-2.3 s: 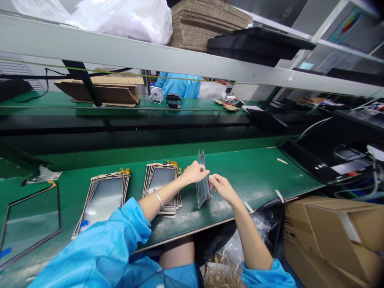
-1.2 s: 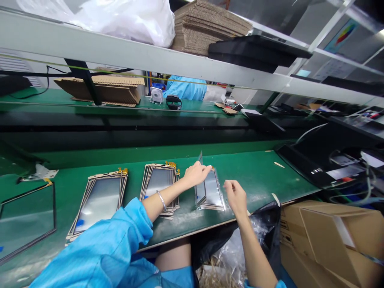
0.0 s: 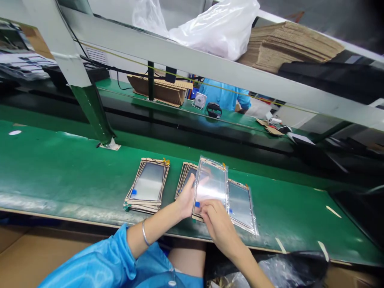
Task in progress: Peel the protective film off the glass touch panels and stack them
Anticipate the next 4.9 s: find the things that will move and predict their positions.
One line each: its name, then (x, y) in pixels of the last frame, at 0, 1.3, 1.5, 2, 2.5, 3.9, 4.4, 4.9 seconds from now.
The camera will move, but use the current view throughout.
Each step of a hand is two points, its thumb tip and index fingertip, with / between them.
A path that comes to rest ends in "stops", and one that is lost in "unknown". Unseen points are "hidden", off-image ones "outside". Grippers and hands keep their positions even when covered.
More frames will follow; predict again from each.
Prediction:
glass touch panel: (211, 189) (199, 225) (215, 210) (210, 215) (205, 219) (175, 250) (182, 233) (199, 196)
clear plastic sleeve: (211, 189) (201, 224) (230, 233) outside (291, 270) hidden hidden (274, 278)
right hand: (205, 213)/(201, 216) (220, 206)/(215, 213) (255, 248)/(248, 248) outside (284, 238)/(279, 248) (203, 208)/(202, 214) (255, 236)/(251, 240) outside

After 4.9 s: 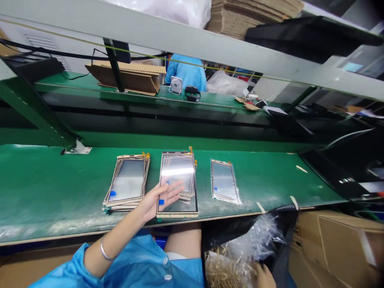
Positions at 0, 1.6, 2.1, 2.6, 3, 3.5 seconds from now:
glass touch panel: (178, 184) (166, 191) (37, 188) outside outside outside
glass touch panel: (128, 179) (128, 179) (128, 179) (128, 179) (127, 184) (137, 204)
left hand: (170, 184)/(174, 177) (159, 191)/(164, 179) (35, 191)/(28, 186) (11, 182)/(12, 176) (124, 172)/(122, 164) (133, 191)/(142, 179)

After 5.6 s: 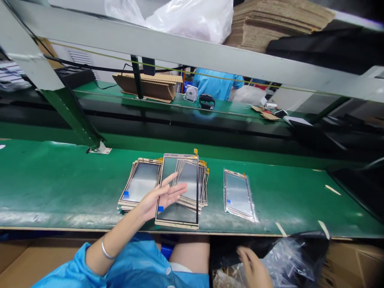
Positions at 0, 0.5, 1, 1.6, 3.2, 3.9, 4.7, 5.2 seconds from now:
glass touch panel: (179, 190) (176, 193) (178, 209) (167, 191) (25, 192) (29, 189) stops
glass touch panel: (142, 182) (142, 182) (142, 182) (142, 182) (142, 182) (143, 185) (156, 211) (160, 234)
left hand: (171, 187)/(176, 174) (166, 193)/(174, 179) (168, 193)/(181, 189) (157, 190)/(164, 176) (20, 187)/(21, 181) (134, 178)/(130, 163) (146, 198)/(154, 197) (156, 224)/(162, 226)
right hand: (237, 248)/(235, 251) (192, 225)/(199, 238) (179, 168)/(182, 177) (194, 223)/(199, 216) (216, 202)/(214, 203) (155, 153)/(155, 156) (190, 188)/(182, 182) (181, 190)/(179, 195)

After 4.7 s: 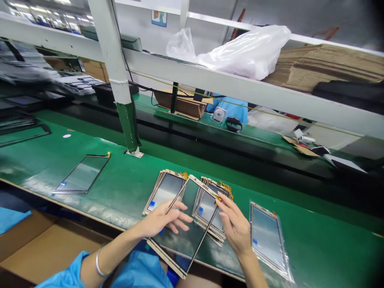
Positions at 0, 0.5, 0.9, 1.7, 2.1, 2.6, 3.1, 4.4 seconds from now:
glass touch panel: (183, 226) (192, 256) (200, 273) (199, 263) (202, 263) outside outside outside
left hand: (183, 210)/(185, 211) (191, 242)/(192, 245) (199, 246)/(198, 251) (206, 250)/(203, 254) (207, 245)/(205, 249) (227, 250)/(227, 254) outside outside/(241, 280)
right hand: (223, 212)/(216, 204) (218, 213)/(216, 218) (235, 227)/(230, 229) (239, 232)/(234, 231) (251, 245)/(246, 251) outside unknown

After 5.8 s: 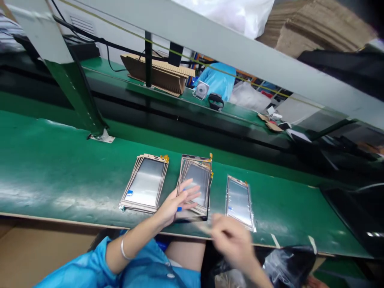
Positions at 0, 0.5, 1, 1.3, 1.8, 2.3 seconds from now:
glass touch panel: (194, 187) (147, 185) (135, 188) (160, 180) (138, 195) (15, 178)
left hand: (189, 190)/(192, 180) (136, 187)/(139, 171) (119, 190)/(131, 175) (137, 176)/(161, 170) (118, 199)/(123, 181) (17, 169)/(15, 164)

